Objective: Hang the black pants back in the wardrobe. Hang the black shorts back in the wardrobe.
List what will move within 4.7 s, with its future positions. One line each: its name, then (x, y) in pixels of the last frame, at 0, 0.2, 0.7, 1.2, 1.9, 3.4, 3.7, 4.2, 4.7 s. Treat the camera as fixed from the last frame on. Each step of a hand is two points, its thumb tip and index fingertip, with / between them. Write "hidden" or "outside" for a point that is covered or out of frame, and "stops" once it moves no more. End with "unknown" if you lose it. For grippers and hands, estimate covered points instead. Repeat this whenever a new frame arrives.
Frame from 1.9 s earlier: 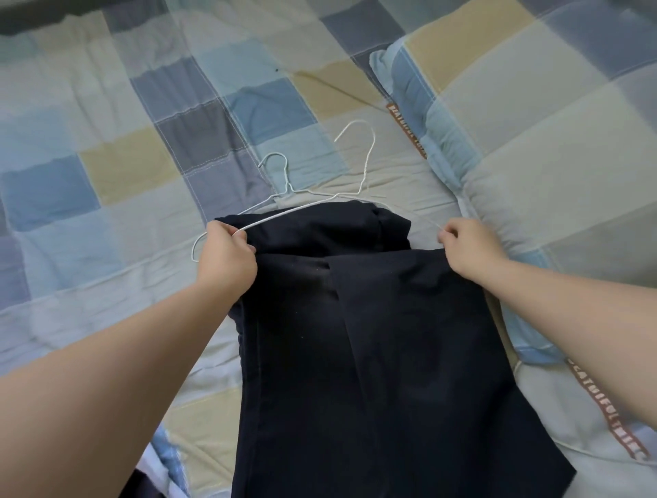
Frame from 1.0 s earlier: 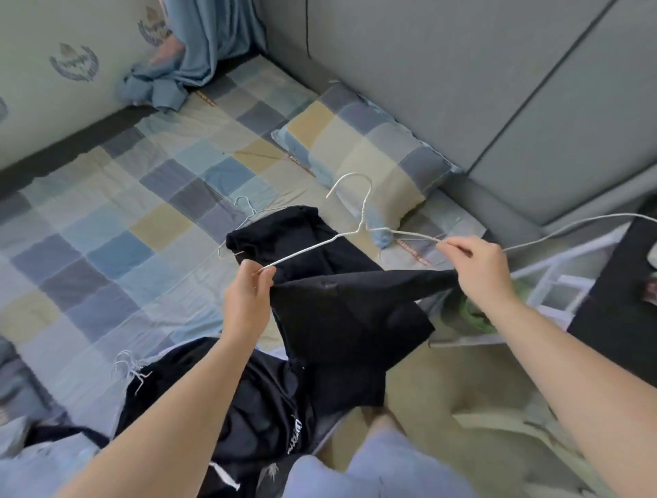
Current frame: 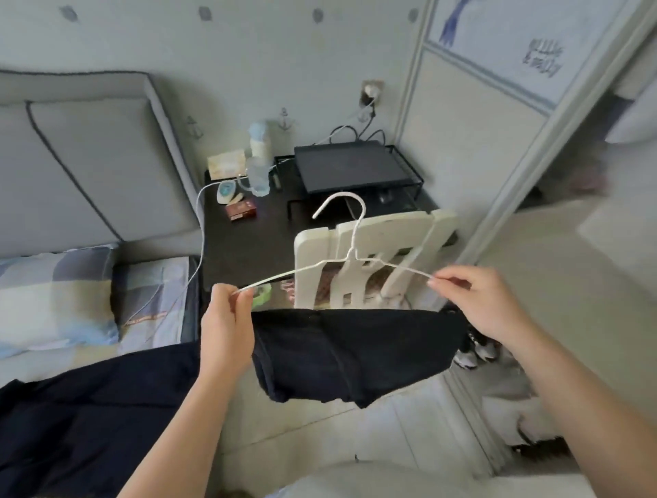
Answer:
black pants on white hanger: (344, 351) (452, 346) (609, 352) outside outside outside outside outside outside
left hand: (245, 288)/(245, 301) (362, 265)/(358, 279) (554, 215)/(543, 230) outside outside outside outside outside outside
right hand: (429, 284)/(428, 289) (530, 272)/(528, 280) outside outside outside outside outside outside outside

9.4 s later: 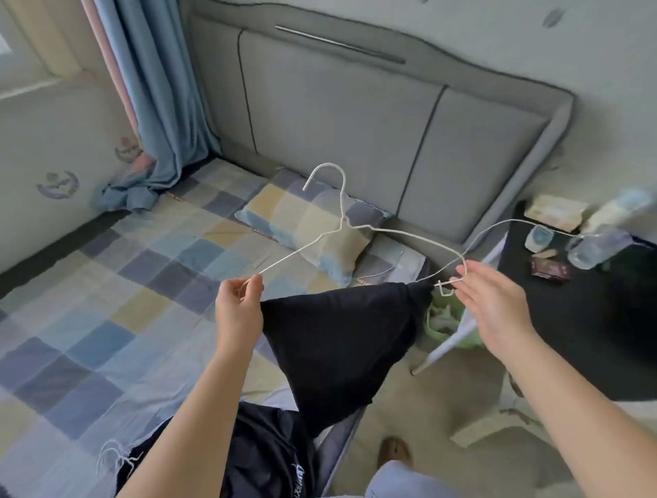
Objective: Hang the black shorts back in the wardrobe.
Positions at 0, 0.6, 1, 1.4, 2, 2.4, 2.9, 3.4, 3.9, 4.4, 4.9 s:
black sweatpants on white hanger: (339, 344) (545, 457) outside outside hidden hidden hidden hidden hidden hidden hidden
left hand: (256, 273)/(254, 282) (586, 339)/(562, 360) outside unknown
right hand: (461, 277)/(460, 265) outside unknown

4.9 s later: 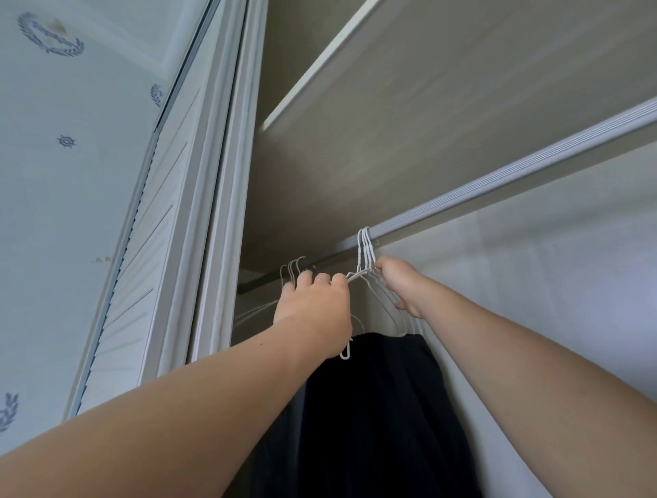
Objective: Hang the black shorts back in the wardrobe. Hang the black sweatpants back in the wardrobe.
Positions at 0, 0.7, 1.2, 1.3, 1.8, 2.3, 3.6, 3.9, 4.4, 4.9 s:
right hand: (376, 265)/(371, 270) outside/(92, 410) unknown

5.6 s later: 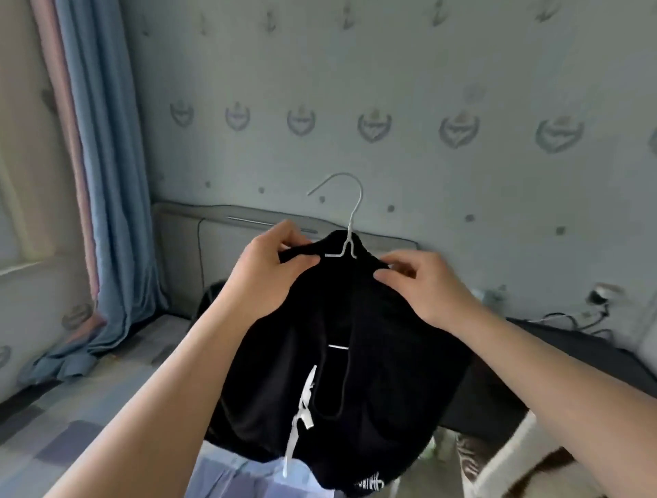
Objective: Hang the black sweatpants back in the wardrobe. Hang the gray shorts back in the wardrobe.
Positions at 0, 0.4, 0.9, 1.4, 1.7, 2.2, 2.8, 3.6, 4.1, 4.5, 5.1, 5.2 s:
black shorts on white hanger: (344, 359) outside outside hidden hidden outside outside outside outside outside hidden hidden
left hand: (316, 257)/(310, 255) outside outside unknown
right hand: (372, 272)/(367, 266) outside unknown

